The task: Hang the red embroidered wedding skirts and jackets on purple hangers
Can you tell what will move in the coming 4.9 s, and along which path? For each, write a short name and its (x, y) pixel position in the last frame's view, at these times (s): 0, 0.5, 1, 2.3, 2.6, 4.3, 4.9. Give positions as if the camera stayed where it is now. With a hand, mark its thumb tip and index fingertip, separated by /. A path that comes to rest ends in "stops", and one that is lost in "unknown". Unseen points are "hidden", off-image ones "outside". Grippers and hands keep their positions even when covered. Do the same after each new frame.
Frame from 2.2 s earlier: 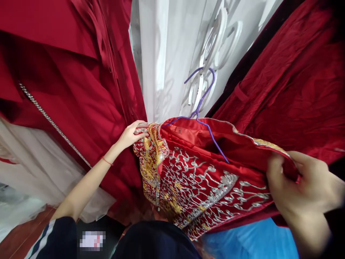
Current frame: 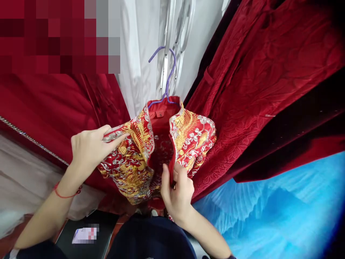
red and gold embroidered jacket: (154, 155) (152, 151) (152, 150) (167, 140) (169, 140) (170, 147) (169, 144)
left hand: (125, 134)/(108, 137) (95, 132)/(96, 121) (90, 136)/(80, 150) (138, 167)/(139, 168) (138, 170)/(140, 170) (150, 191)/(148, 191) unknown
right hand: (160, 164)/(158, 161) (201, 163)/(203, 159) (211, 165)/(211, 163) (163, 178)/(164, 181) (164, 179)/(163, 178) (150, 195)/(153, 193) (152, 196)/(157, 192)

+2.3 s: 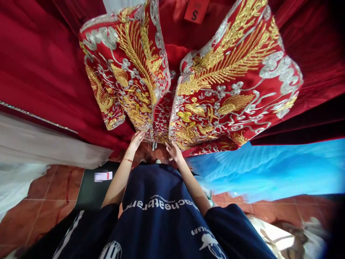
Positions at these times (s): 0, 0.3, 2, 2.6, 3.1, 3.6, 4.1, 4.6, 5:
red and gold embroidered jacket: (175, 97) (177, 98) (180, 106) (179, 102) (179, 105) (180, 102) stops
left hand: (141, 129)/(142, 129) (142, 131)/(144, 131) (156, 151)/(155, 151) unknown
right hand: (170, 140)/(170, 142) (170, 140)/(168, 139) (157, 155)/(160, 152) (159, 156)/(164, 152) (156, 156)/(161, 151) (153, 151)/(157, 147) (146, 161)/(147, 166) (155, 154)/(156, 156) (153, 150)/(153, 157)

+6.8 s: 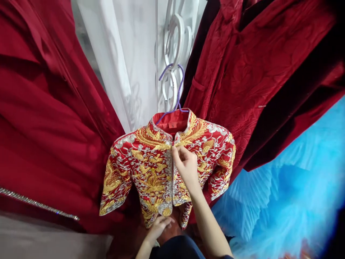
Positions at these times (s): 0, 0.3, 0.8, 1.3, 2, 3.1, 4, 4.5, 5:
red and gold embroidered jacket: (168, 165) (172, 162) (174, 165) (172, 167) (175, 165) (178, 165) (180, 162) (175, 161) (167, 157)
left hand: (173, 215)/(177, 222) (129, 187)/(132, 183) (108, 149)/(111, 155) (114, 154)/(114, 150) (135, 129)/(132, 129) (121, 159)/(118, 159) (119, 168)/(116, 166) (115, 166)/(108, 159) (157, 137)/(150, 136)
right hand: (172, 147)/(174, 159) (229, 143)/(227, 146) (238, 153)/(238, 161) (221, 169)/(223, 170) (221, 134)/(219, 133) (222, 160)/(221, 160) (215, 160)/(217, 154) (186, 150)/(186, 150) (173, 151)/(176, 145)

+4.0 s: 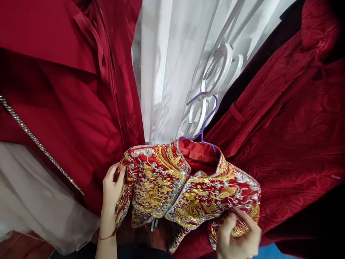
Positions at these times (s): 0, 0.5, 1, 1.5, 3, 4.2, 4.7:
red and gold embroidered jacket: (183, 191) (177, 189) (170, 181) (169, 179) (175, 188) (183, 190) (185, 192)
left hand: (125, 168)/(124, 164) (122, 165)/(119, 156) (168, 155)/(161, 151) (169, 156)/(163, 151) (168, 157)/(162, 152) (167, 159)/(161, 154) (164, 157)/(160, 156)
right hand: (228, 211)/(235, 205) (195, 183)/(194, 182) (178, 178)/(186, 172) (183, 186)/(188, 175) (190, 172)/(190, 166) (192, 174)/(191, 168) (187, 188)/(185, 194)

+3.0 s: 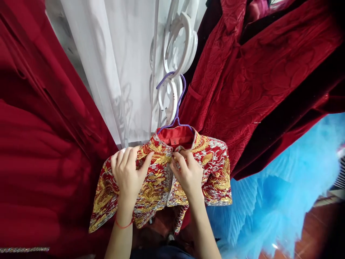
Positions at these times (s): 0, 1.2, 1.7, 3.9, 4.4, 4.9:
red and gold embroidered jacket: (167, 178) (175, 177) (177, 177) (176, 177) (178, 178) (177, 182)
left hand: (151, 152)/(143, 149) (151, 154)/(142, 152) (148, 154)/(142, 154) (129, 220)/(111, 202) (109, 155)/(104, 152) (109, 148)/(108, 151)
right hand: (175, 157)/(174, 152) (177, 158)/(175, 154) (176, 173)/(176, 179) (191, 206)/(185, 204) (206, 149)/(209, 140) (218, 140)/(211, 141)

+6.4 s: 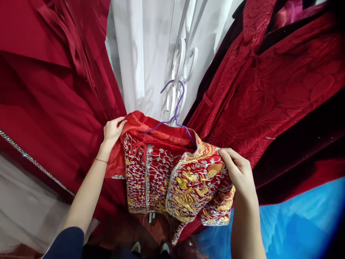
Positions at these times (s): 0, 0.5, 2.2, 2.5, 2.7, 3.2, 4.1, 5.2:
red and gold embroidered jacket: (186, 180) (195, 185) outside outside outside outside outside outside
left hand: (125, 120)/(124, 117) (127, 125)/(130, 127) (152, 242)/(157, 215) (159, 256)/(162, 245) (134, 249)/(136, 226) (125, 258)/(106, 225) (147, 229)/(139, 240) outside
right hand: (220, 151)/(214, 153) (225, 157)/(220, 159) outside outside outside outside (213, 237)/(213, 239) outside

